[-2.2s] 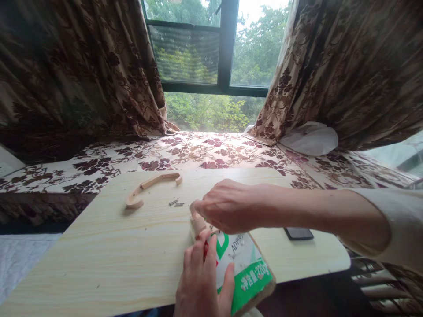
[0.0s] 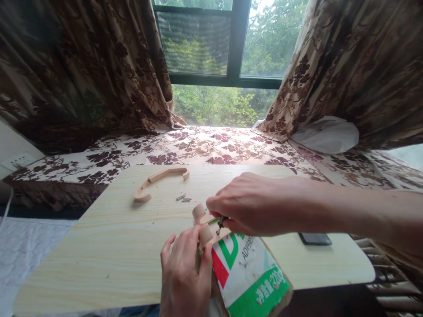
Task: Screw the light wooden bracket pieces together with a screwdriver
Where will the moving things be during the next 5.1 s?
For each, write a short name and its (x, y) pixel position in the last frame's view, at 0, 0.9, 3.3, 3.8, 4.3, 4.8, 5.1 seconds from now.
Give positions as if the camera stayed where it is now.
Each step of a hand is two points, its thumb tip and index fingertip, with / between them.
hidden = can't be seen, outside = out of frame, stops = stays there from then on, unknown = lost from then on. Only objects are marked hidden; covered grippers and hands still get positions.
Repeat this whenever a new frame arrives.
left hand: (208, 245)/(206, 230) (209, 245)/(205, 229) (205, 243)/(200, 227) (205, 242)/(201, 222) (203, 244)/(206, 225) stops
right hand: (228, 219)/(229, 222) (225, 217)/(228, 226) (217, 215)/(220, 220) (227, 216)/(230, 219) (222, 220)/(219, 223) (224, 221)/(226, 227) (225, 218)/(231, 220)

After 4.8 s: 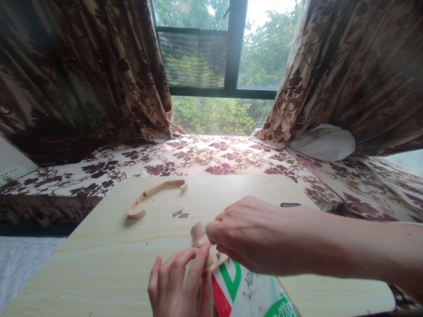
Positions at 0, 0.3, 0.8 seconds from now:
right hand: (226, 247)/(228, 253) (226, 243)/(233, 245) (221, 240)/(229, 244)

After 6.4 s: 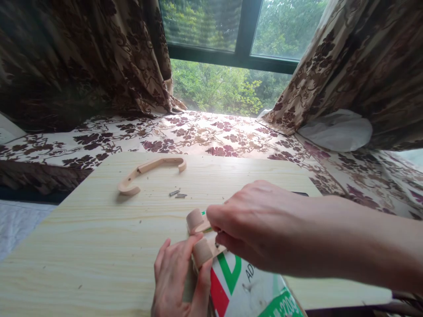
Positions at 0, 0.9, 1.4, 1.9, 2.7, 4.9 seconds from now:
black-handled screwdriver: hidden (223, 230) (221, 244) (225, 242) (268, 205) (310, 283)
light wooden bracket piece: (217, 247) (217, 247) (218, 246) (218, 244) (226, 237) (183, 271)
left hand: (204, 263)/(199, 244) (204, 263)/(197, 242) (206, 263)/(199, 243) (203, 263)/(199, 244) (204, 268)/(198, 243) outside
right hand: (231, 241)/(239, 251) (223, 234)/(234, 236) (220, 230)/(236, 231) (232, 227)/(251, 238) (262, 212)/(260, 217) (291, 294)/(274, 273)

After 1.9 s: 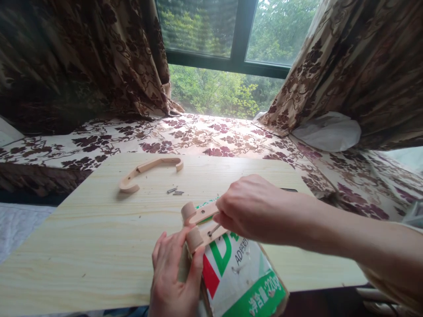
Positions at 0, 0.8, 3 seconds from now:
black-handled screwdriver: (216, 228) (256, 198) (287, 259)
light wooden bracket piece: (211, 233) (219, 228) (179, 248)
left hand: (198, 250)/(194, 233) (199, 255)/(193, 233) outside/(140, 293)
right hand: (222, 215)/(238, 225) (250, 204)/(249, 209) (270, 267)/(258, 254)

